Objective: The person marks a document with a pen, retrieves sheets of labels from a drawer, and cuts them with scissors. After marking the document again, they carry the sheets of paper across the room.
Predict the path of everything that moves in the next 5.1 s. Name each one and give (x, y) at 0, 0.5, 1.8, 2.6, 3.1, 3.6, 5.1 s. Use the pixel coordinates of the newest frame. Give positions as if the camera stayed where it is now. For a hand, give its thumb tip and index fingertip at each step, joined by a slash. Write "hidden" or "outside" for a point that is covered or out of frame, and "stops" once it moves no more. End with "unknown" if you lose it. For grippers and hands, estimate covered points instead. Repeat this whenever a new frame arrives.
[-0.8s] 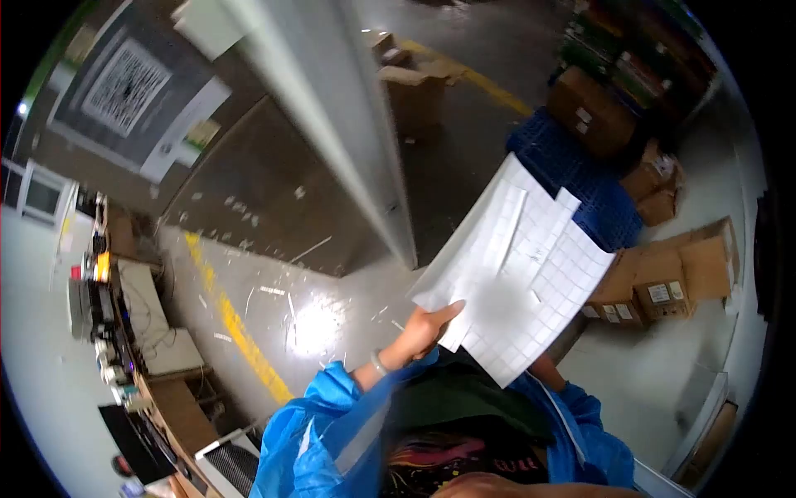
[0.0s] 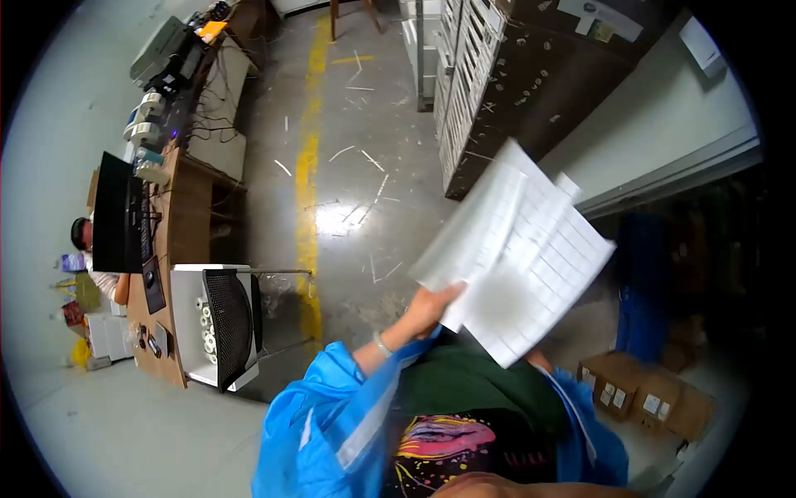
bunch of white gridded sheets and label strips: (512, 253) (352, 124) outside outside outside outside hidden
left hand: (461, 288)/(458, 274) (325, 172)/(327, 171) outside outside outside outside (328, 32)/(330, 38)
right hand: (469, 312)/(469, 302) (393, 220)/(393, 214) (379, 21)/(384, 26) (360, 7)/(362, 13) outside outside (270, 61)/(272, 66)

